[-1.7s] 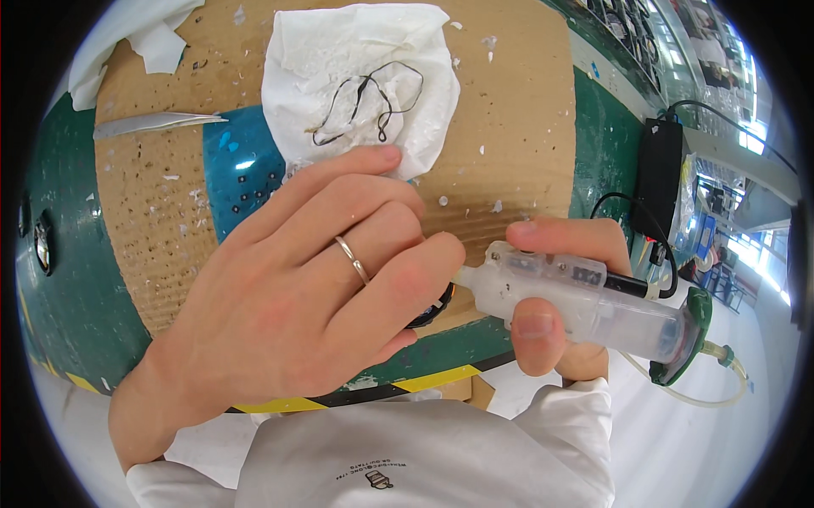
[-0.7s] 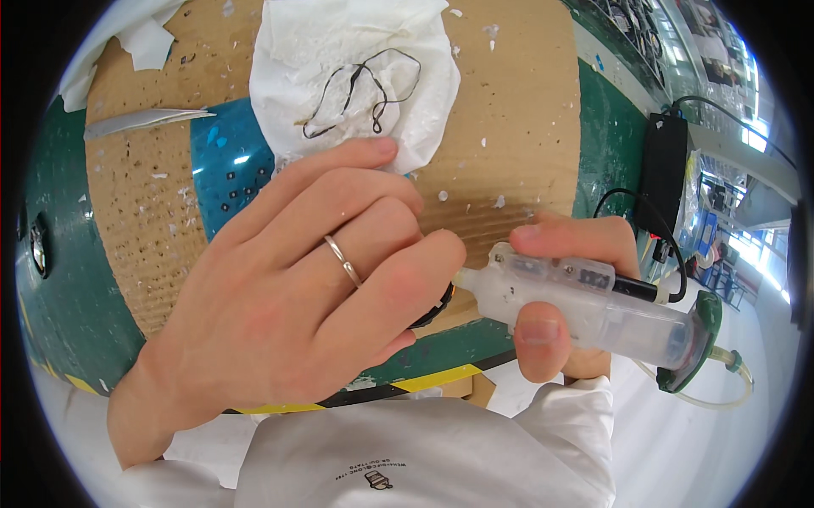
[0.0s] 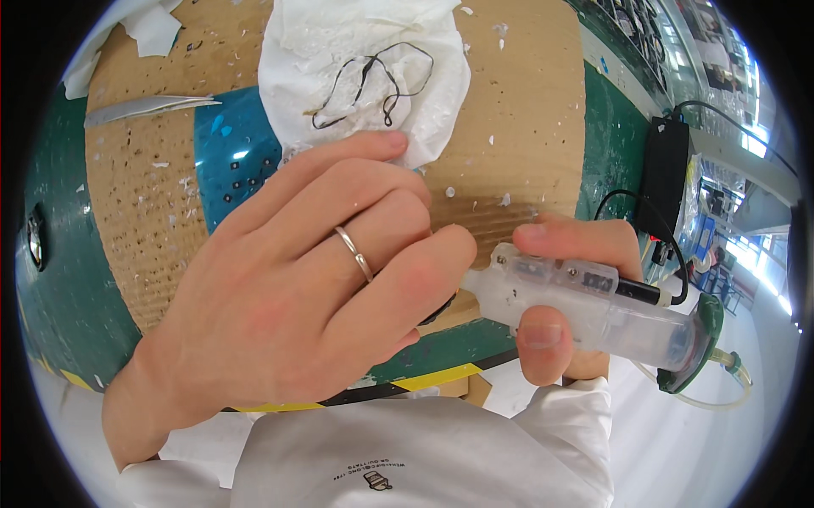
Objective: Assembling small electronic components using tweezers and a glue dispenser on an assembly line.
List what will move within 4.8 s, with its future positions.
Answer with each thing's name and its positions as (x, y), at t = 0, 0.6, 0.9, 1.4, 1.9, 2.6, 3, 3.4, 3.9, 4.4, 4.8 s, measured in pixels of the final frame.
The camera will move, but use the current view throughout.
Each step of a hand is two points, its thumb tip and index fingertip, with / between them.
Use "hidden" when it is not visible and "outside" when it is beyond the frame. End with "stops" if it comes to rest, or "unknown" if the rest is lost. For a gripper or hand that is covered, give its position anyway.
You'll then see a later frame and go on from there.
translucent glue dispenser syringe: (588, 314) (594, 311) (595, 311) (595, 310) (656, 188) (531, 60) (543, 65) (554, 76) (536, 93) (530, 105) (550, 98)
black watch case with battery: (438, 307) (435, 304) (434, 303) (436, 301) (422, 288) stops
white cloth with black thread marks: (365, 76) (365, 76) (365, 76) (365, 76) (365, 76) (403, 90) (420, 100) (435, 111) (414, 144) (403, 139) (387, 134)
left hand: (407, 314)/(446, 238) (407, 313)/(445, 241) (409, 316)/(448, 240) (406, 317)/(448, 243) (416, 330)/(470, 247) (332, 61)/(319, 44) (367, 83)/(376, 57) (377, 109)/(376, 77) (362, 138)/(357, 107) (344, 142)/(341, 116) (335, 139)/(326, 107)
right hand: (494, 331)/(527, 228) (504, 321)/(526, 238) (502, 319)/(525, 232) (501, 320)/(524, 233) (666, 165)/(618, 117) (524, 46)/(513, 29) (530, 52)/(513, 30) (537, 65)/(506, 39) (497, 102)/(482, 57) (489, 121)/(474, 69) (526, 108)/(499, 61)

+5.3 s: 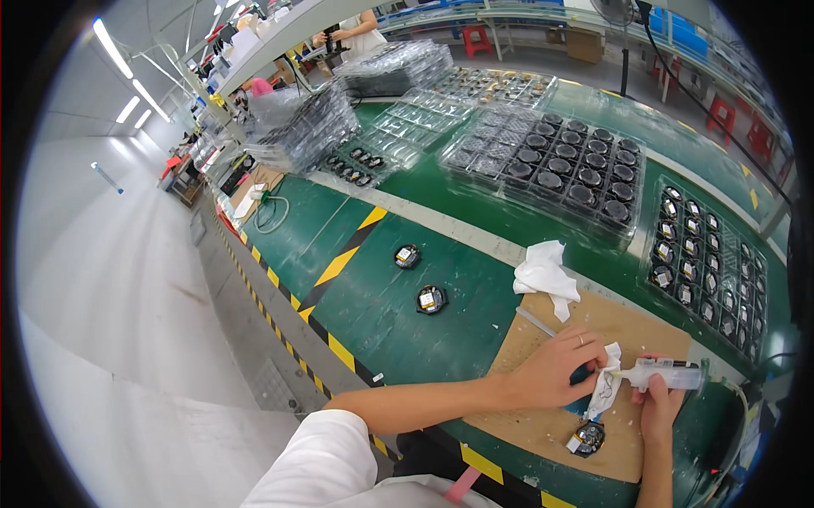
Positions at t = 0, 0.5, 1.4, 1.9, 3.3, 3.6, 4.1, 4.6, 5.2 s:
translucent glue dispenser syringe: (665, 375) (663, 373) (653, 384) (661, 378) (658, 378) (652, 383) stops
right hand: (651, 377)/(648, 357) (653, 375)/(649, 356) (630, 392)/(635, 365) (646, 384)/(645, 359) (641, 381)/(641, 359) (631, 389)/(635, 364) (628, 392)/(633, 364) stops

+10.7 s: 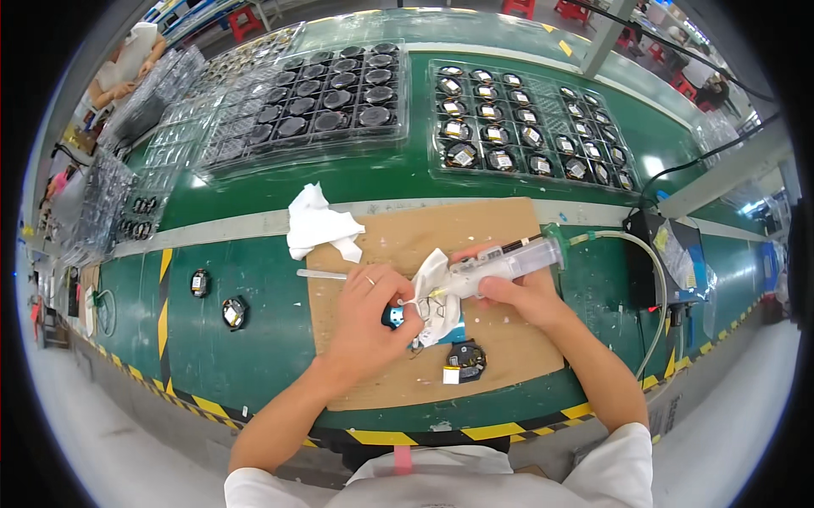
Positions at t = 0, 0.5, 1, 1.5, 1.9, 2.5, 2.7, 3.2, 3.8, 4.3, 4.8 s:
translucent glue dispenser syringe: (501, 267) (557, 233) (576, 255) (553, 271) stops
black watch case with battery: (464, 362) (464, 362) (464, 362) (481, 365) (457, 344) (451, 344) (448, 330) (455, 333) (451, 348) (448, 353) (461, 356)
white cloth with black thread marks: (435, 298) (418, 289) (413, 284) stops
left hand: (408, 308)/(402, 300) (388, 290)/(390, 276) (480, 383)/(494, 337) (483, 388)/(503, 344) (465, 367)/(459, 310) (431, 335)/(449, 324) (427, 327)/(441, 319) (438, 336)/(452, 331) (439, 338)/(444, 342) (444, 353)/(446, 344) (466, 358)/(471, 345)
right hand: (476, 286)/(462, 257) (541, 232)/(532, 243) (573, 244)/(572, 294) (534, 333)/(543, 333) (475, 343)/(468, 350) (468, 353)/(473, 361) (464, 351)/(474, 329) (468, 348)/(468, 329) (462, 354)/(456, 332) (458, 360)/(456, 348) (480, 361)/(490, 354)

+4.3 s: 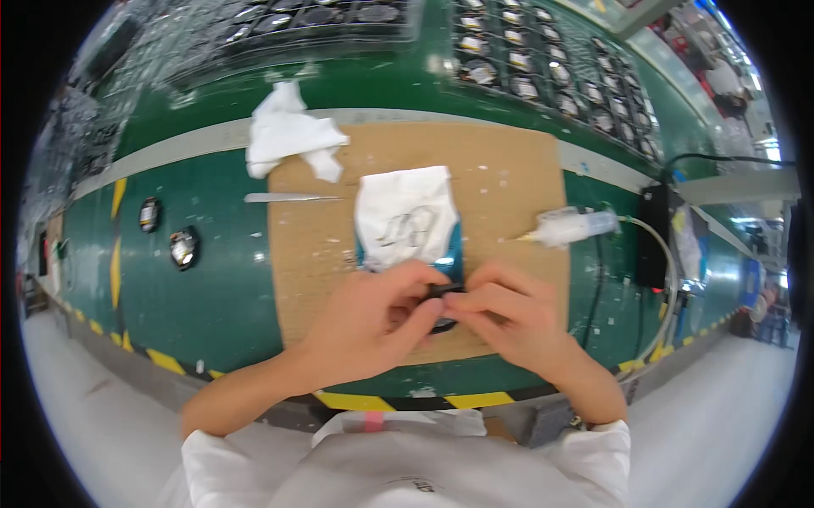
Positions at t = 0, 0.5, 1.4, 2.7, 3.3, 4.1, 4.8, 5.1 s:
translucent glue dispenser syringe: (575, 227) (575, 227) (580, 215) (596, 298) (574, 327) (570, 344) stops
black watch case with battery: (441, 306) (458, 314) (436, 300) (420, 317) (428, 310) (430, 317) stops
left hand: (437, 306)/(439, 294) (465, 315)/(470, 298) (460, 292)/(471, 288) (434, 321)/(442, 309) (429, 322)/(443, 297) (433, 327)/(447, 297) (421, 325)/(442, 303) (421, 324)/(442, 302)
right hand: (451, 315)/(452, 301) (478, 319)/(493, 313) (602, 194)/(587, 233) (613, 321)/(555, 263) (528, 390)/(533, 314) (508, 370)/(518, 318) (502, 381)/(519, 319) (505, 377)/(520, 319)

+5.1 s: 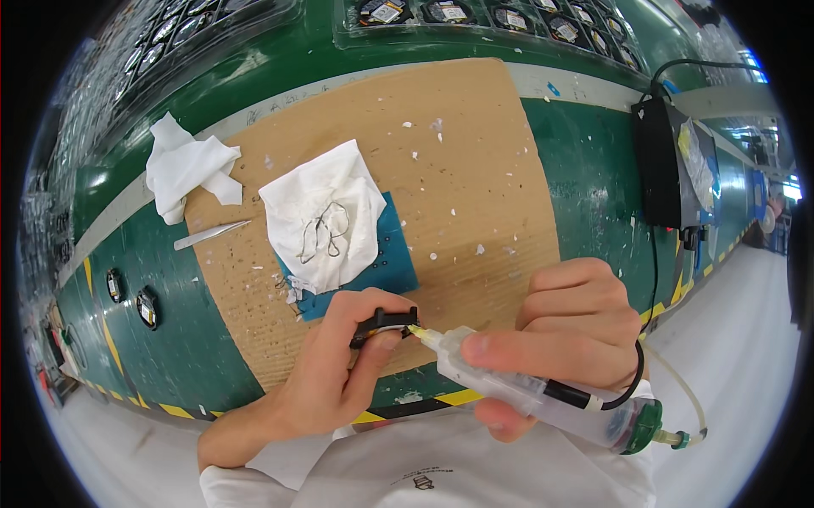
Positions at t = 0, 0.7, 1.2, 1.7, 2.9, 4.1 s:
translucent glue dispenser syringe: (542, 391) (537, 399) (535, 402) (541, 404) (533, 401) (608, 309)
black watch case with battery: (384, 326) (382, 328) (384, 326) (383, 326) (393, 326) (365, 307)
left hand: (377, 334)/(393, 306) (387, 340)/(395, 304) (390, 336)/(398, 302) (387, 334)/(393, 299) (380, 335)/(398, 309) (380, 309)/(382, 291)
right hand: (467, 409)/(473, 337) (461, 417)/(470, 352) (464, 413)/(475, 354) (472, 424)/(482, 363) (464, 417)/(472, 355) (628, 347)/(595, 229)

